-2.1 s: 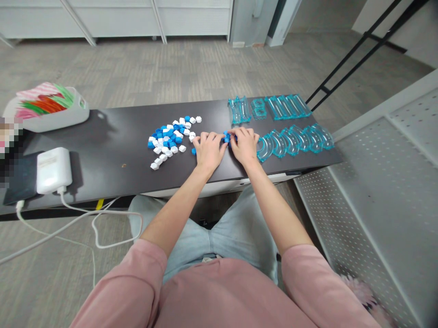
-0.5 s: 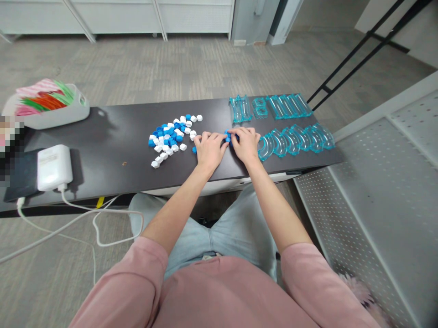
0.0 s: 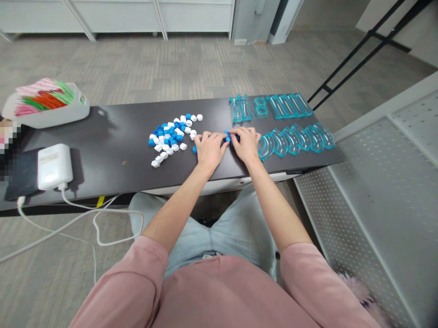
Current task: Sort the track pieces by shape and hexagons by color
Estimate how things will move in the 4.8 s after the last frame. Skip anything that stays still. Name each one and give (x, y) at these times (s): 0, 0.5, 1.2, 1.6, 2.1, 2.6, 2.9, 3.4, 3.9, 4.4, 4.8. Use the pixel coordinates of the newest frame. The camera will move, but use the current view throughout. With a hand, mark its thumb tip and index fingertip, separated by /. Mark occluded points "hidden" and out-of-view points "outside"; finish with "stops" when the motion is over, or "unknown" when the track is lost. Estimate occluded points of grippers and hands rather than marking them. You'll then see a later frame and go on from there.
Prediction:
left hand: (227, 142)/(228, 138) (225, 141)/(227, 136) (224, 141)/(227, 137) (224, 140)/(227, 138) (224, 141)/(226, 136) (223, 141)/(225, 137) (222, 140)/(225, 135) (167, 147)/(164, 138) (137, 152)/(128, 141) (136, 151)/(131, 144) (136, 151)/(132, 146)
right hand: (231, 134)/(226, 133) (233, 133)/(227, 132) (232, 133)/(226, 132) (232, 133)/(226, 133) (232, 133)/(227, 133) (234, 134)/(229, 133) (237, 132)/(231, 129) (237, 147)/(233, 140) (238, 142)/(235, 139) stops

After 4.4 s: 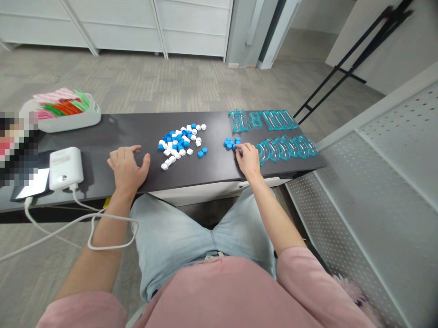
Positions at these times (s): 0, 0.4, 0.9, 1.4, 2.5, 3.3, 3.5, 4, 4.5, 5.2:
right hand: (237, 151)/(233, 147) (236, 150)/(232, 147) (236, 148)/(234, 141) (234, 148)/(234, 142) (235, 147)/(234, 145) (233, 147)/(235, 142) (233, 147)/(235, 143) (232, 148)/(235, 143) (231, 147)/(236, 139) (227, 143)/(234, 139)

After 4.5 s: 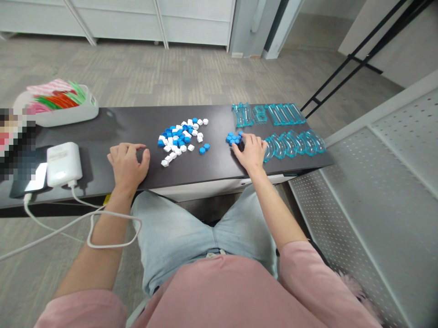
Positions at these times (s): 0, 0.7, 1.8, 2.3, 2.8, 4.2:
blue hexagon piece: (202, 150) (202, 150) (202, 150) (202, 150) (202, 150) (234, 149)
right hand: (234, 143)/(239, 135) (230, 139)/(237, 135) (226, 142)/(231, 133) (230, 141)/(234, 133) (207, 161)/(205, 149) (232, 161)/(233, 150)

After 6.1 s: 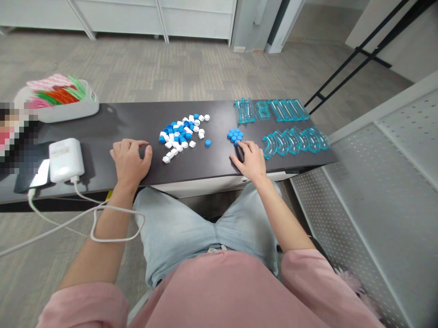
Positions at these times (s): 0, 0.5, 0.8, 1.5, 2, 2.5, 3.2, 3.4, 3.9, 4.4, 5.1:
blue hexagon piece: (208, 143) (208, 143) (207, 143) (242, 148) (243, 144) (242, 143) (241, 142) hidden hidden hidden hidden
blue hexagon piece: hidden hidden hidden hidden hidden hidden hidden hidden (190, 137) (212, 146) (211, 147)
left hand: (148, 147)/(146, 145) (149, 147)/(148, 145) (149, 148)/(149, 145) (149, 148)/(147, 145) (149, 147)/(147, 145) (149, 148)/(147, 146) (149, 147)/(148, 146) (149, 148)/(149, 147) (150, 148)/(150, 146) (152, 149)/(149, 145) (194, 149)/(199, 149)
right hand: (232, 155)/(236, 142) (228, 156)/(231, 145) (203, 158)/(204, 143) (234, 161)/(238, 147) (236, 157)/(242, 144) (234, 155)/(241, 142) (233, 156)/(240, 141) (214, 158)/(217, 144) (188, 143)/(188, 137) (213, 148)/(209, 143) (212, 142)/(211, 140)

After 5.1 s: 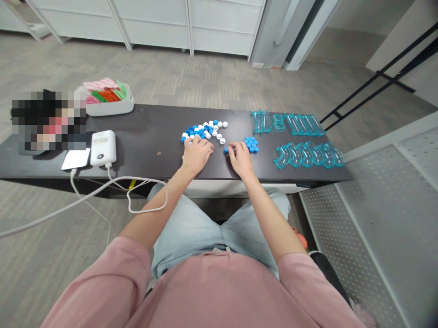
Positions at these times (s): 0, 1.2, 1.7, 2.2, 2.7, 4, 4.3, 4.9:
blue hexagon piece: (226, 151) (226, 150) (226, 150) (226, 150) (228, 151) (245, 151) stops
white hexagon piece: hidden (235, 166) (257, 162) (228, 163) (222, 163) stops
left hand: (211, 152)/(215, 152) (223, 171)/(222, 158) (222, 167)/(221, 157) (221, 166)/(221, 157) (222, 165)/(222, 162) stops
right hand: (228, 147)/(226, 145) (235, 167)/(231, 163) (257, 164)/(256, 158) (232, 166)/(229, 160) (228, 160)/(224, 150) (243, 163)/(242, 150) stops

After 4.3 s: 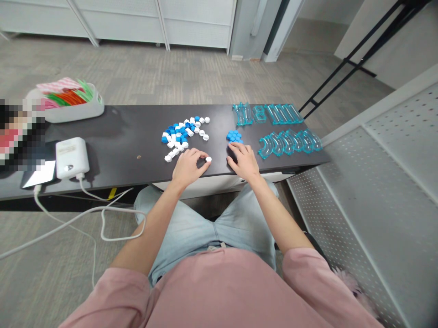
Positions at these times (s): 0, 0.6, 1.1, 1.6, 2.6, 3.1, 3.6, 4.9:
right hand: (228, 157)/(226, 145) (229, 156)/(228, 143) (229, 157)/(227, 144) (229, 157)/(227, 144) (232, 155)/(237, 144) (229, 158)/(231, 148) (209, 162)/(208, 159) unknown

